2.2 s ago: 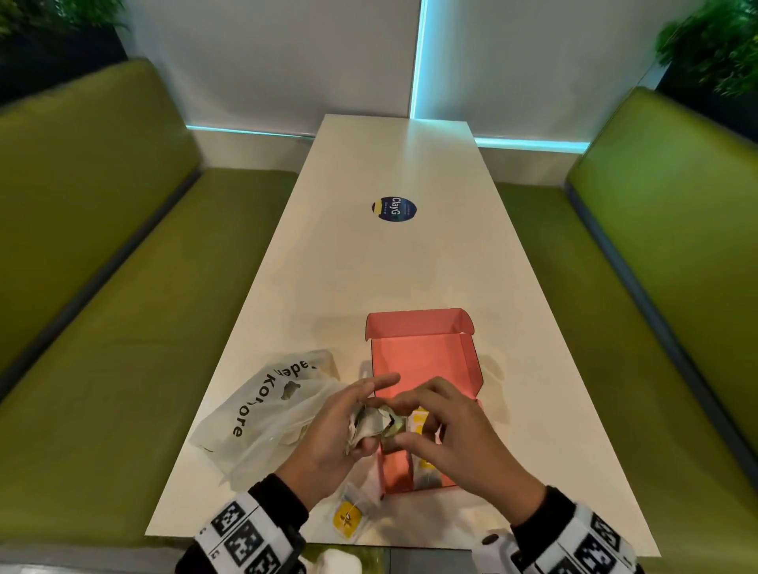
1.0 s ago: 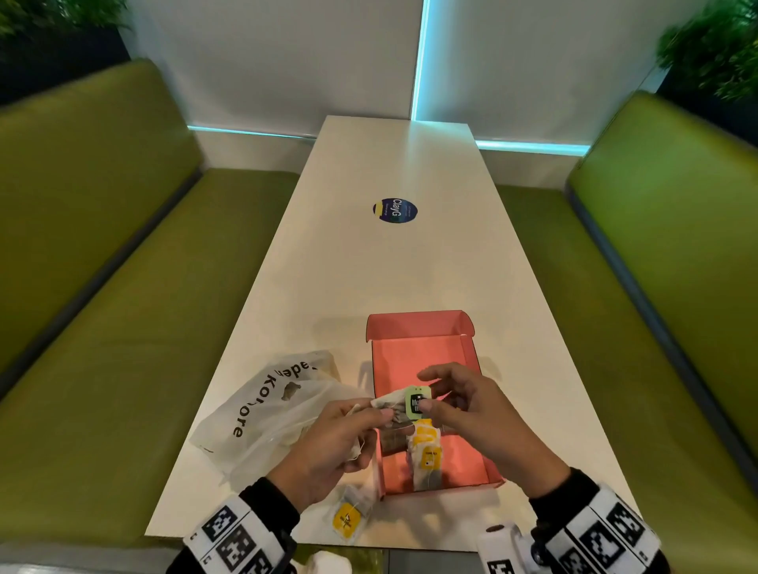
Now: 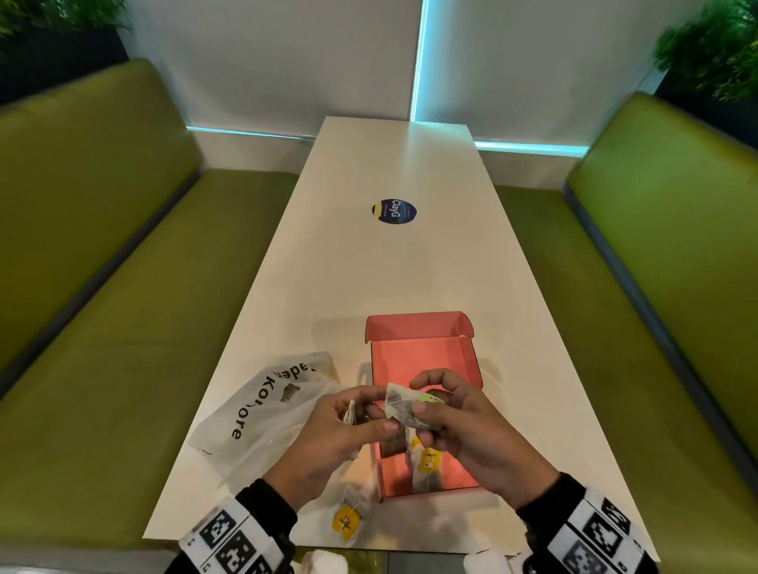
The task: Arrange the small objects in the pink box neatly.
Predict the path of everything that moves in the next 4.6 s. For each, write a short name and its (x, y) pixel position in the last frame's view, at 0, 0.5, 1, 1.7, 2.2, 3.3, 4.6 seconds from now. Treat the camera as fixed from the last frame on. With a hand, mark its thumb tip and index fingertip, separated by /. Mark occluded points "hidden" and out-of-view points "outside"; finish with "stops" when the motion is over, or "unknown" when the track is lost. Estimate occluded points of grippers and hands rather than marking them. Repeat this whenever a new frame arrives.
tea bag with green tag: (410, 406) (409, 416) (407, 427) (407, 420) (407, 419) (404, 411) (411, 428)
tea bag with yellow tag: (349, 413) (348, 417) (345, 413) hidden hidden (350, 427) (350, 475)
left hand: (407, 432)/(401, 397) (396, 435)/(389, 391) (384, 419)/(385, 417) (389, 414)/(387, 428) (386, 417)/(386, 428) (389, 419)/(391, 421) (399, 454)/(409, 421)
right hand: (409, 409)/(407, 390) (399, 418)/(413, 405) (397, 427)/(405, 415) (422, 404)/(425, 405) (430, 416)/(434, 414) (423, 430)/(425, 433) (433, 413)/(430, 418)

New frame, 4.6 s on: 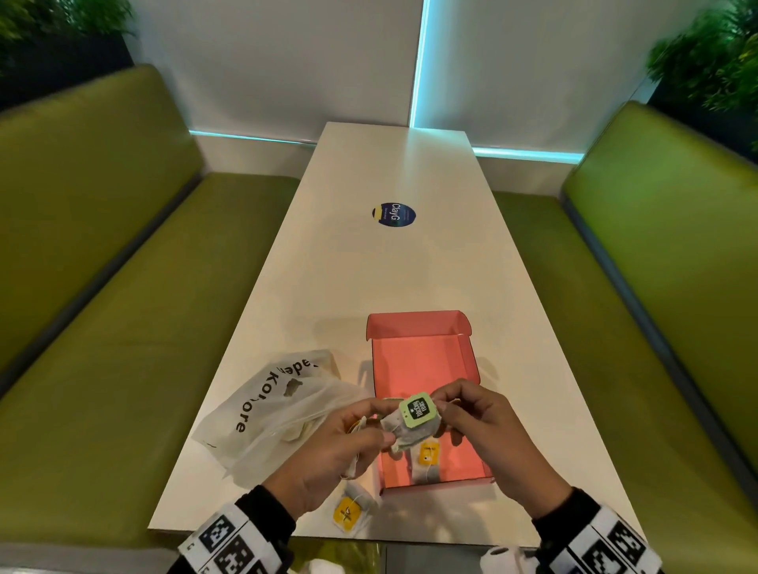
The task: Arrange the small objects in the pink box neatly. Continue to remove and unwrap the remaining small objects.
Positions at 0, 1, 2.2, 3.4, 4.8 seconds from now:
tea bag with green tag: (411, 420) (393, 438) hidden (392, 438) (392, 438)
tea bag with yellow tag: (352, 464) (363, 479) (379, 444) (478, 439) (448, 421)
tea bag with yellow tag: (349, 509) (349, 509) (349, 509) (349, 509) (355, 481)
left hand: (400, 443)/(409, 413) (383, 483)/(394, 466) (357, 406)/(395, 387) (392, 475)/(402, 456) (358, 478)/(362, 468)
right hand: (432, 405)/(429, 411) (387, 437)/(385, 429) (375, 441)/(388, 440) (478, 435)/(484, 438) (436, 422)/(429, 414)

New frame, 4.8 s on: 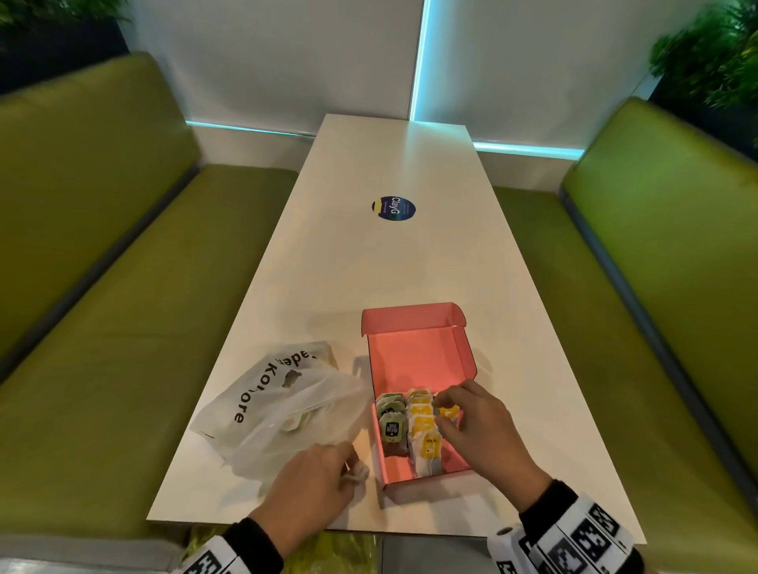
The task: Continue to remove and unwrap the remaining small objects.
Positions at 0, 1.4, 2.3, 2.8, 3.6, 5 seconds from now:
tea bag with yellow tag: (355, 472) (379, 458) (382, 460) (374, 434) (377, 446) (373, 437)
left hand: (358, 470)/(361, 459) (386, 472)/(369, 427) (385, 449)/(374, 454) (363, 416)/(367, 428) (385, 422)/(387, 435) (374, 414)/(377, 421)
right hand: (436, 414)/(429, 407) (385, 444)/(379, 435) (393, 473)/(415, 457) (402, 435)/(412, 419) (388, 435)/(387, 426) (393, 448)/(394, 451)

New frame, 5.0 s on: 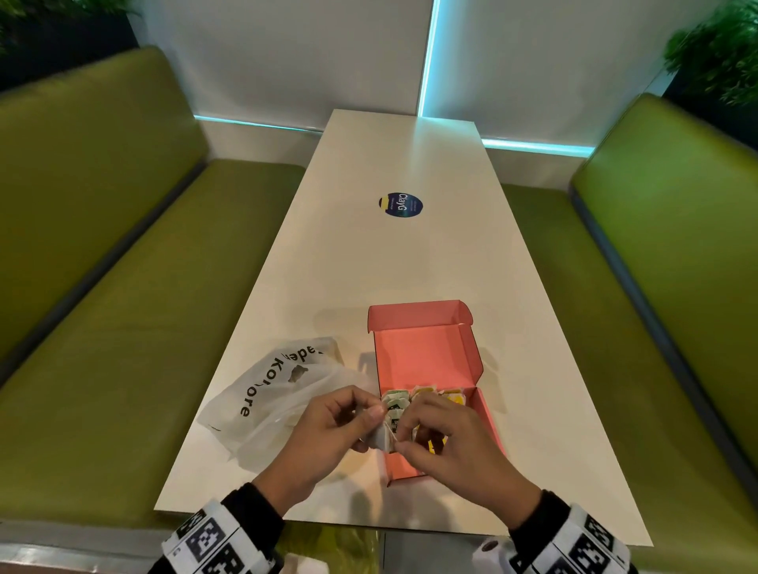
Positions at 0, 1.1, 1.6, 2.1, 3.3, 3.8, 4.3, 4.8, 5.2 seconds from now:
tea bag with yellow tag: (379, 433) (381, 438) (389, 437) (397, 447) (464, 405) (454, 423) (449, 415) stops
white plastic bag with black lettering: (281, 399) (281, 399) (281, 399) (281, 399) (281, 399) (281, 399) (294, 396) (283, 382) (279, 377)
left hand: (380, 410)/(383, 418) (397, 425)/(396, 408) (386, 420)/(383, 375) (392, 422)/(393, 383) (408, 468)/(416, 453) (408, 473)/(414, 458) (331, 440)/(319, 439) (287, 407)/(260, 362) (263, 443)/(262, 357)
right hand: (398, 445)/(400, 448) (394, 444)/(399, 423) (389, 442)/(394, 427) (400, 461)/(408, 446) (469, 403)/(474, 400) (459, 408)/(455, 408) (383, 419)/(366, 416) (297, 413)/(291, 369) (282, 403)/(270, 391)

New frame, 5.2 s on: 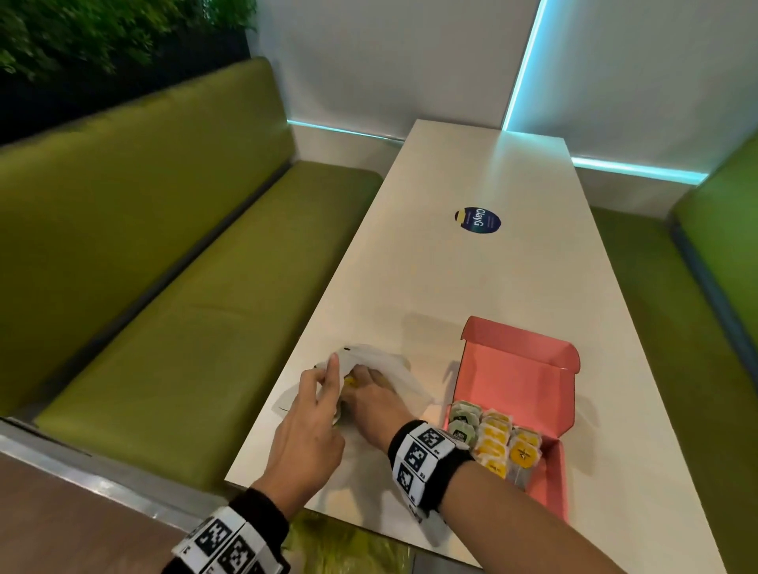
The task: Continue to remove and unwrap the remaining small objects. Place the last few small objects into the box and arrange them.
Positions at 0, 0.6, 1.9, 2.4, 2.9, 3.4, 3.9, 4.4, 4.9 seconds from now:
tea bag with yellow tag: hidden hidden (453, 415) (467, 418) (469, 419) (471, 416) (470, 431) (480, 448) (547, 493)
tea bag with green tag: hidden hidden (430, 438) (426, 447) (430, 488) (427, 484) (416, 490) (420, 499) (426, 499)
tea bag with yellow tag: hidden hidden (411, 405) (410, 411) (429, 429) (422, 427) (421, 429) (430, 444) (431, 471)
white plastic bag with black lettering: (349, 378) (347, 390) (361, 404) stops
left hand: (328, 439)/(338, 356) (326, 433)/(324, 359) (434, 403)/(440, 412) (424, 425)/(437, 426) (462, 429)/(469, 421) (453, 434)/(459, 431) (452, 428)/(448, 442) (466, 453)/(471, 429) (458, 485)/(474, 467)
right hand: (347, 403)/(336, 389) (386, 406)/(382, 392) (454, 416)/(452, 409) (476, 423)/(476, 412) (471, 419)/(473, 410) (474, 411)/(477, 404) (495, 404)/(482, 406) (484, 453)/(488, 457) (556, 481)/(551, 482)

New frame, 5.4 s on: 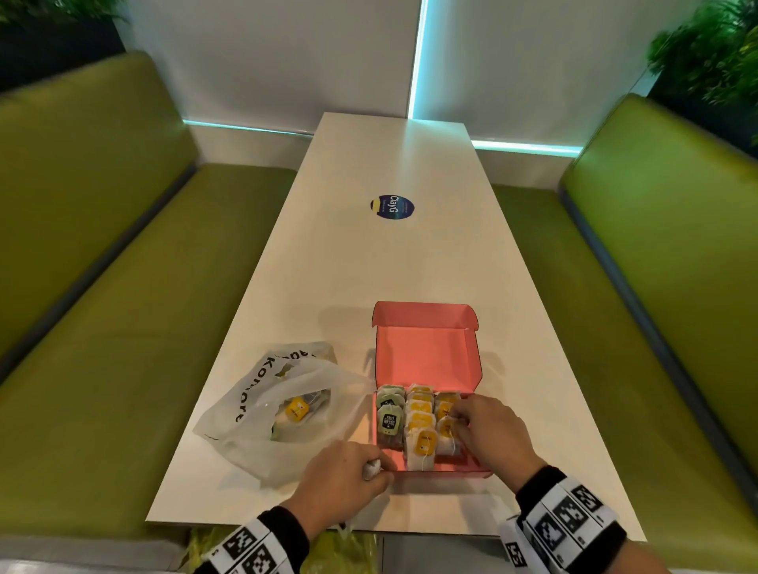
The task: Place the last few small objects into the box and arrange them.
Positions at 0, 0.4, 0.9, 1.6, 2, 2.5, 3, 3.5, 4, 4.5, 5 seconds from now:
tea bag with yellow tag: (448, 433) (448, 423) (449, 405) stops
tea bag with green tag: (365, 483) (370, 482) (371, 453) (399, 439) (400, 438) (397, 446) (390, 428) (389, 420) (388, 410) hidden hidden
tea bag with yellow tag: (372, 469) (361, 426) (352, 416) (355, 432) (355, 433) (353, 446) (356, 448) (370, 430) (383, 443) (379, 444) (391, 433)
left hand: (395, 466)/(399, 458) (381, 404)/(388, 435) (373, 393)/(384, 421) (395, 437)/(388, 440) (393, 431)/(392, 434) (385, 461)/(369, 461) (386, 466)/(369, 460) (394, 452)/(386, 409) (381, 427)/(378, 402) (378, 424)/(393, 421) (391, 427)/(381, 433)
right hand: (455, 417)/(449, 415) (401, 438)/(403, 433) (379, 463)/(376, 450) (409, 433)/(404, 421) (410, 433)/(400, 423) (400, 435)/(396, 429) (392, 420)/(382, 390) (379, 426)/(381, 427) (384, 417)/(382, 398) (393, 445)/(393, 412) (387, 460)/(394, 443)

